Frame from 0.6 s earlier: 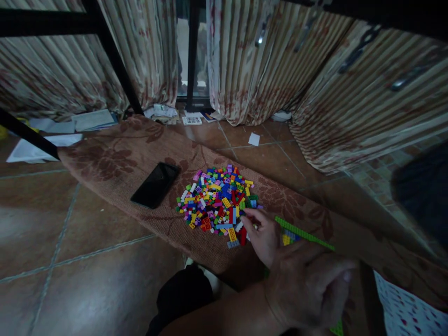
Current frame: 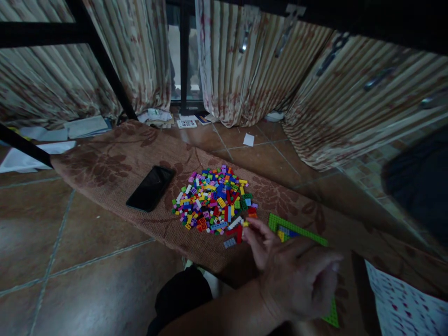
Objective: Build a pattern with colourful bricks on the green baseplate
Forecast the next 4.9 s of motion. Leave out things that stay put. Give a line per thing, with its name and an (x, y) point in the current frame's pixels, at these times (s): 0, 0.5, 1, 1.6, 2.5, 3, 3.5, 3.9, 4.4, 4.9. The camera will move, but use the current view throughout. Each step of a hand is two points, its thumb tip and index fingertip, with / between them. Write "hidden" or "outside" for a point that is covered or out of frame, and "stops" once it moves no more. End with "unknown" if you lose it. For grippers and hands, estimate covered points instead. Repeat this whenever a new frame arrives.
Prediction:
yellow rectangular brick: (245, 225) (320, 242) (310, 245) (306, 254) (296, 245) (290, 245) (280, 246) stops
left hand: (336, 270)/(348, 264) (325, 257)/(335, 252) (308, 238)/(299, 231) (308, 255)/(304, 255) (273, 237)/(275, 236) (272, 238)/(277, 232) (272, 240)/(277, 236) (275, 245)/(278, 240) (277, 243)/(281, 243) (273, 240)/(278, 242)
right hand: (247, 228)/(245, 220) (316, 244)/(307, 234) (309, 250)/(308, 238) (309, 261)/(304, 254) (300, 249)/(296, 245) (289, 252)/(290, 239) (278, 252)/(283, 245) (282, 253)/(283, 251) (287, 249)/(281, 252) (285, 247)/(280, 251)

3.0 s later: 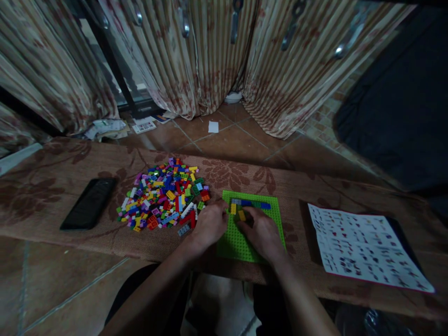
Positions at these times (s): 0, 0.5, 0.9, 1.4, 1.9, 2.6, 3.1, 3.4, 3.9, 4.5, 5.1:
yellow rectangular brick: (242, 216) (233, 219) (233, 220) (233, 218) (233, 217) (233, 220) hidden hidden hidden hidden hidden
left hand: (224, 215)/(229, 208) (222, 216)/(229, 211) (226, 220)/(230, 214) (228, 217)/(233, 216) (226, 216)/(231, 216) (226, 216)/(231, 213) (236, 217)/(233, 211) stops
right hand: (241, 221)/(242, 210) (231, 225)/(235, 217) (234, 225)/(236, 223) (238, 220)/(236, 224) (237, 219)/(235, 223) (238, 218)/(236, 222) (253, 214)/(249, 218) (255, 204)/(253, 197) (249, 201)/(245, 197) (252, 203)/(245, 199) (251, 205)/(245, 201)

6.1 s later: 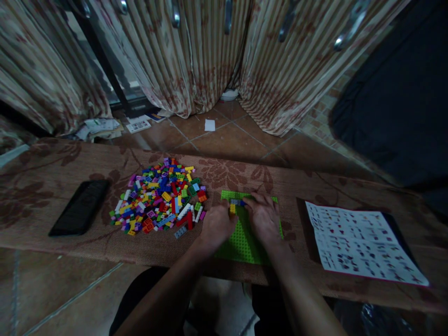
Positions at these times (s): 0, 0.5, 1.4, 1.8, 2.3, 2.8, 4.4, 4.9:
left hand: (233, 216)/(229, 210) (233, 216)/(229, 209) (231, 211)/(229, 209) (230, 218)/(228, 211) (231, 211)/(228, 208) (271, 233)/(274, 230) (212, 204)/(218, 208) (234, 201)/(235, 205)
right hand: (246, 205)/(243, 200) (246, 205)/(242, 200) (260, 199)/(261, 186) (286, 205)/(284, 202) (285, 203)/(282, 200) (197, 222)/(195, 220) (214, 212)/(215, 208) (278, 220)/(272, 218)

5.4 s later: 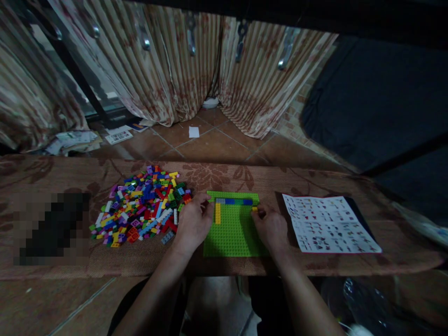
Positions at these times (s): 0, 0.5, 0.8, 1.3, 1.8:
left hand: (212, 203)/(214, 199) (211, 218)/(211, 211) stops

